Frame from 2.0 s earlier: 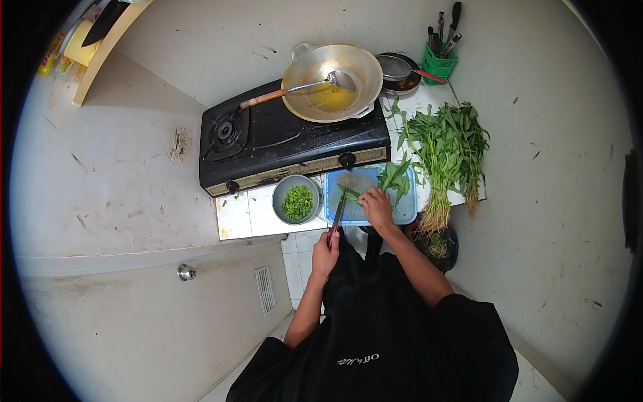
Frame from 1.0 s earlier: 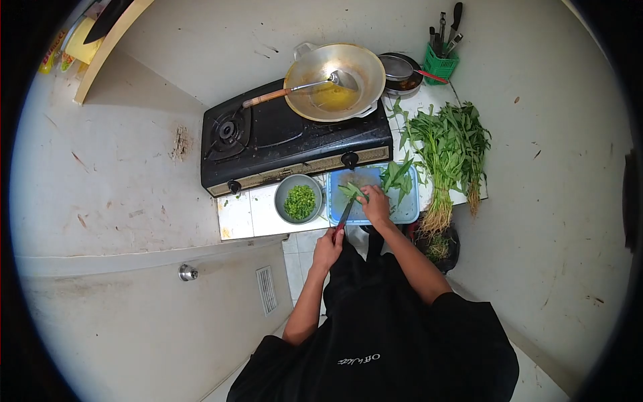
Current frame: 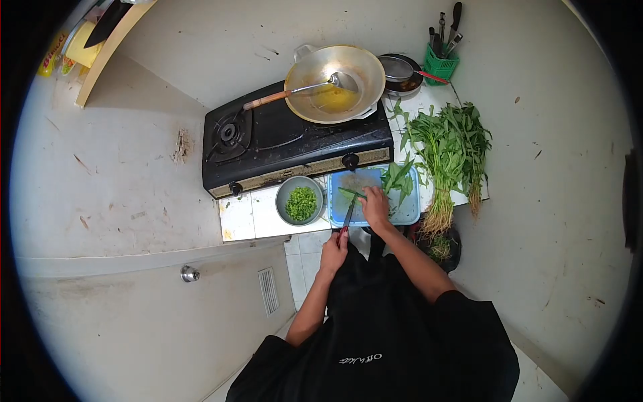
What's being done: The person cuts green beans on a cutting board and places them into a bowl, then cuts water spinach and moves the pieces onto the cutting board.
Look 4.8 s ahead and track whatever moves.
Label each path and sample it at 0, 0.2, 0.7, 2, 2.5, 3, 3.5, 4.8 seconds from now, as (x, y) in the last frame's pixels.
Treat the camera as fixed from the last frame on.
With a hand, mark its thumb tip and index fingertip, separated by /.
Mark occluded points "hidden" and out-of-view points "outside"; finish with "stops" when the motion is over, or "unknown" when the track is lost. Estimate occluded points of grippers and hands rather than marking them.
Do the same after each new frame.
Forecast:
first small bunch of water spinach leaves: (355, 193) (354, 193) (353, 199) (351, 200) (357, 199) (361, 197) (376, 189) (357, 187)
left hand: (345, 230)/(342, 237) (345, 230)/(342, 237) (343, 231)/(339, 236) (341, 233)/(339, 238) (336, 234)/(335, 239) (339, 233)/(337, 238) (344, 224)/(342, 228) (348, 219)/(347, 220)
right hand: (361, 194)/(363, 190) (360, 194)/(362, 192) (359, 203)/(358, 200) (356, 204)/(355, 200) (364, 191)/(355, 188) (369, 189)/(361, 185) (378, 185)/(374, 174) (360, 189)/(357, 187)

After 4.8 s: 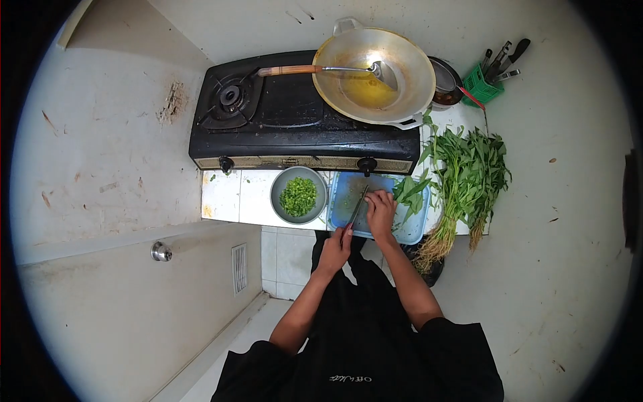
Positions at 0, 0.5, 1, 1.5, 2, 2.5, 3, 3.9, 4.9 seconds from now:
red-handled kitchen knife: (355, 212) (356, 212) (353, 207) (359, 209) (356, 215) (360, 210) (357, 216) (361, 211) (364, 202)
left hand: (350, 229)/(347, 227) (351, 227)/(344, 229) (349, 227)/(345, 229) (355, 226)/(349, 228) (353, 233)/(346, 234) (356, 228)/(351, 228) (354, 234)/(348, 236) (359, 229)/(352, 230) (362, 218)/(356, 220)

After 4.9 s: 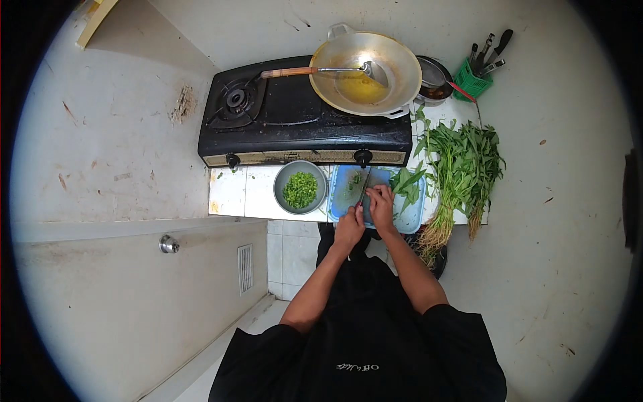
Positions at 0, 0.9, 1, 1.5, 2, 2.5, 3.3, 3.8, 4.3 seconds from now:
red-handled kitchen knife: (362, 193) (360, 202) (362, 197) (358, 198) (359, 205) (359, 208) (364, 197) (357, 204) (365, 200)
left hand: (360, 207)/(355, 210) (358, 215)/(353, 218) (359, 210)/(354, 212) (356, 213)/(350, 216) (358, 217)/(353, 221) (356, 222)/(352, 223) (360, 212)/(354, 216) (354, 220)/(349, 223) (361, 214)/(356, 218)

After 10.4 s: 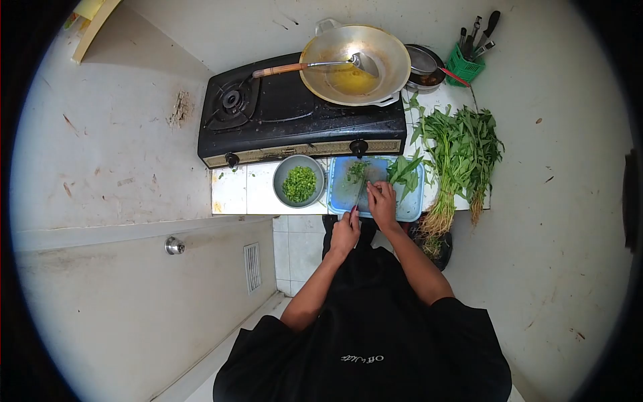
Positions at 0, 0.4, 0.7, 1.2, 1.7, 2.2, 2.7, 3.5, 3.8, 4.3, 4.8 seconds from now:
right hand: (369, 189)/(368, 182) (368, 190)/(369, 182) (369, 190)/(370, 181) (368, 193)/(370, 181) (370, 194)/(371, 184) (372, 194)/(371, 184) (371, 197)/(372, 186) (374, 196)/(374, 187) (375, 196)/(375, 187) (371, 193)/(371, 188) (387, 175)/(389, 172)

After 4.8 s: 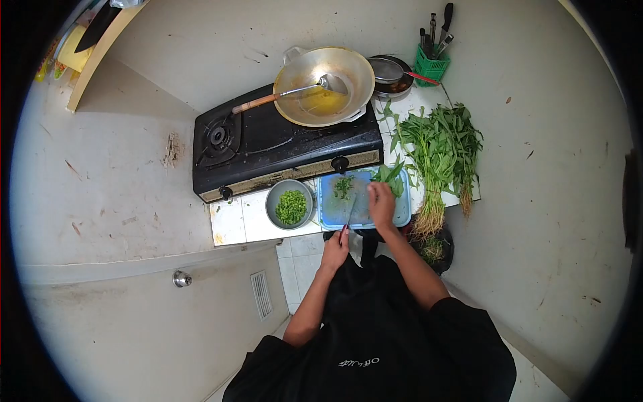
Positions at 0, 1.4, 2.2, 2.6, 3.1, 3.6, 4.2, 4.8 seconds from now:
red-handled kitchen knife: (350, 214) (333, 213) (338, 216) (342, 214) (338, 216) (335, 217) stops
second small bunch of water spinach leaves: (380, 180) (359, 199) (359, 199) (360, 201) (358, 205) (360, 204) (361, 208) (362, 209)
left hand: (345, 227)/(343, 234) (332, 227)/(330, 235) (334, 229)/(333, 235) (337, 229)/(336, 234) (334, 231)/(333, 238) stops
right hand: (370, 185)/(372, 182) (380, 182)/(386, 174) (384, 184)/(387, 176) (359, 206)/(363, 196) (355, 206)/(354, 202) (364, 185)/(363, 180) (359, 205)/(357, 201) (364, 205)/(362, 202)

